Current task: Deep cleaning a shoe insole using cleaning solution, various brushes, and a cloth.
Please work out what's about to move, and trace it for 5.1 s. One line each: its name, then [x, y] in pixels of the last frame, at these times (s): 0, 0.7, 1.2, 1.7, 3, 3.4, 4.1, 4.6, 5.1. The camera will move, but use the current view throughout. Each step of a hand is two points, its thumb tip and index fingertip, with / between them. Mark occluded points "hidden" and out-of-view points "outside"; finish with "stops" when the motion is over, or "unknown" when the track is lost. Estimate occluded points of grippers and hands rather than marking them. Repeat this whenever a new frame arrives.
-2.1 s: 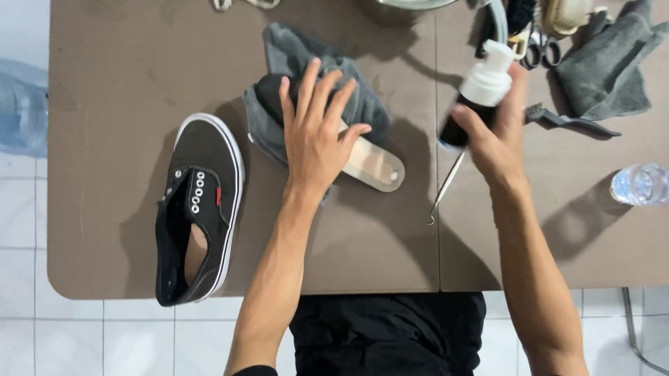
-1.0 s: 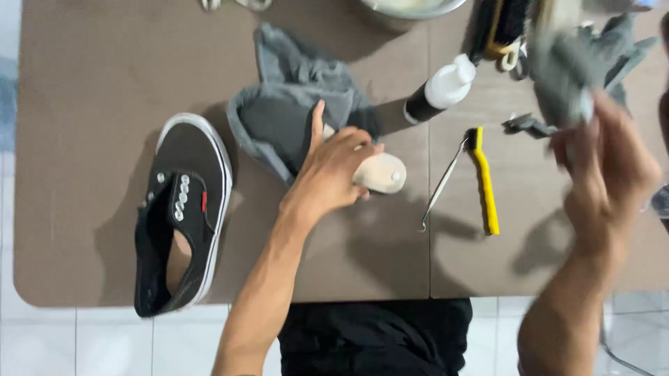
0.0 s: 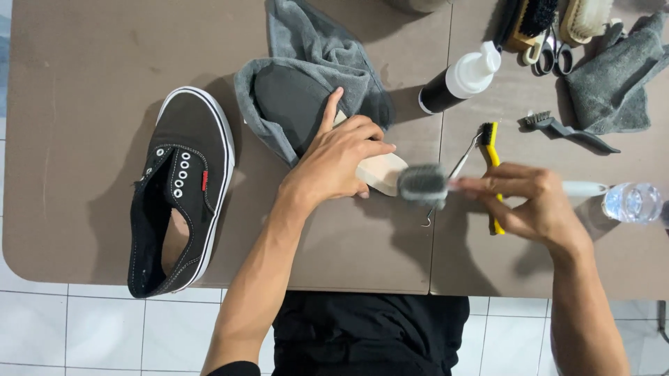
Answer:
long-handled gray scrub brush: [502, 187] [508, 187] [509, 191] [509, 190] [513, 191] [555, 156] [486, 15] [503, 9] [526, 211]
black insole with beige heel pad: [328, 134] [327, 136] [330, 134] [329, 134] [329, 141] [335, 137] [343, 147] [355, 143] [347, 137]
left hand: [367, 200]/[392, 150] [349, 173]/[364, 141] [346, 176]/[373, 144] [326, 177]/[339, 113] [339, 162]/[333, 150] [350, 157]/[336, 126] [342, 143]/[339, 149] [353, 148]/[337, 152] [394, 150]/[401, 147]
right hand: [479, 190]/[461, 177] [478, 186]/[460, 173] [475, 187]/[459, 176] [476, 187]/[459, 174] [479, 184]/[455, 177] [537, 157]/[534, 140] [473, 27]/[493, 26] [494, 25]/[495, 19] [490, 200]/[486, 179]

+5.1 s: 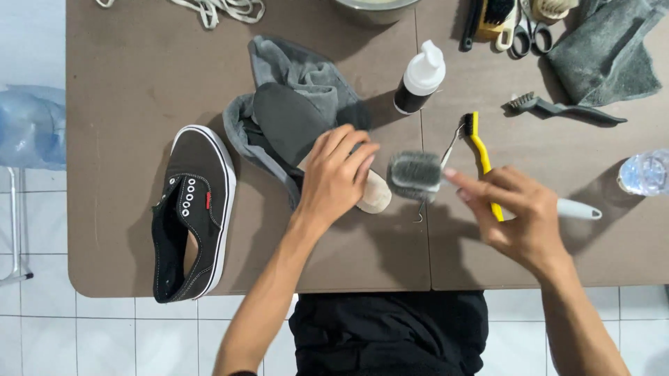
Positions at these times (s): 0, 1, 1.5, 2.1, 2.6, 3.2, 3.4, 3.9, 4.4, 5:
long-handled gray scrub brush: [493, 195] [484, 203] [491, 197] [481, 213] [486, 206] [487, 201] [486, 190] [479, 193] [469, 198] [475, 201]
left hand: [365, 155]/[372, 151] [371, 143]/[375, 136] stops
right hand: [466, 189]/[455, 170] [441, 205]/[429, 198] [437, 203]/[435, 197] [433, 209]/[426, 205] [433, 203]/[428, 202] [429, 198]/[423, 195] [423, 199]/[430, 198] [421, 198]/[421, 191] [417, 197]/[418, 192] [430, 203]/[425, 191]

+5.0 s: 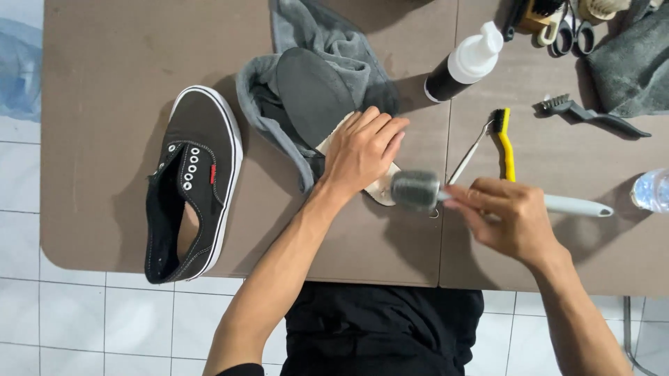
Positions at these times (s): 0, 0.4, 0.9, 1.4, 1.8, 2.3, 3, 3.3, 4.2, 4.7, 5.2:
long-handled gray scrub brush: [502, 200] [501, 197] [504, 193] [505, 190] [587, 157] outside [543, 23] stops
black insole with beige heel pad: [337, 128] [337, 126] [339, 126] [337, 126] [340, 123] [338, 130] [321, 128] [327, 112] [325, 122] stops
large gray microfiber cloth: [332, 56] [332, 56] [332, 56] [332, 56] [332, 56] [332, 56] [331, 60] [343, 75] [342, 74] [347, 74] [343, 77]
left hand: [399, 127]/[403, 124] [398, 126]/[402, 122] [400, 127]/[403, 123] [398, 127]/[404, 124] [399, 127]/[400, 125] [381, 178]/[389, 141] [339, 183]/[358, 122] [358, 157]/[367, 96] [360, 183]/[380, 136] stops
right hand: [454, 197]/[451, 184] [447, 191]/[447, 182] [444, 193]/[445, 184] [447, 188]/[447, 180] [556, 140]/[555, 134] outside [397, 133]/[381, 132] [417, 198]/[403, 201] [402, 179]/[399, 176] [403, 144]/[400, 144] [423, 170]/[422, 165]

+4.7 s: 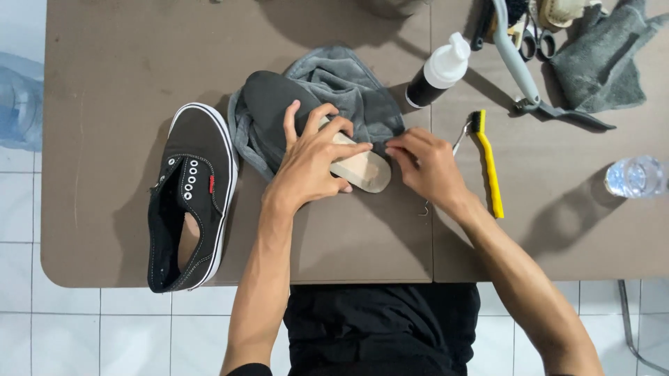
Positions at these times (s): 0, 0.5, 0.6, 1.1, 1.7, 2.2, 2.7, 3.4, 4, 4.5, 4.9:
black insole with beige heel pad: [317, 134] [315, 135] [316, 131] [316, 131] [314, 133] [315, 135] [317, 137] [341, 143] [329, 145] [343, 142] [332, 152]
large gray microfiber cloth: [332, 90] [327, 93] [328, 88] [329, 91] [331, 95] [308, 105] [338, 99] stops
left hand: [349, 193]/[364, 149] [349, 190]/[364, 144] [350, 188]/[364, 144] [350, 188]/[363, 144] [351, 191]/[365, 145] [351, 189]/[366, 145] [353, 188]/[367, 139] [375, 187]/[387, 135] [370, 188]/[378, 127] [328, 130]/[314, 84] [265, 95]/[261, 82]
right hand: [389, 151]/[385, 151] [408, 173]/[407, 168] [397, 173]/[395, 169] [385, 184]/[383, 185] [409, 165]/[402, 168] [393, 174]/[387, 173] [436, 161]/[436, 135] [393, 186]/[410, 147] [382, 186]/[404, 173] [388, 191]/[417, 164] [389, 203]/[398, 186]

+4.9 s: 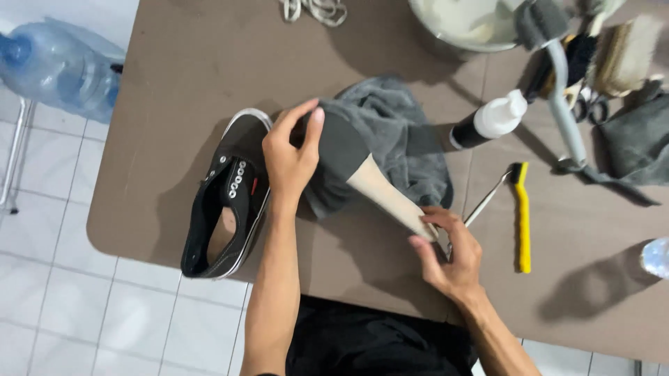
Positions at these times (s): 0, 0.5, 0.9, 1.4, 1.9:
black insole with beige heel pad: [368, 175] [361, 183] [360, 178] [366, 182] [379, 188]
left hand: [318, 113]/[315, 99] [325, 123]/[314, 90] [323, 119]/[315, 93] [333, 129]/[328, 95] [343, 127]/[346, 109]
right hand: [413, 234]/[426, 220] [400, 241]/[405, 265] [443, 222]/[431, 220] [443, 221]/[456, 207] [394, 242]/[424, 206]

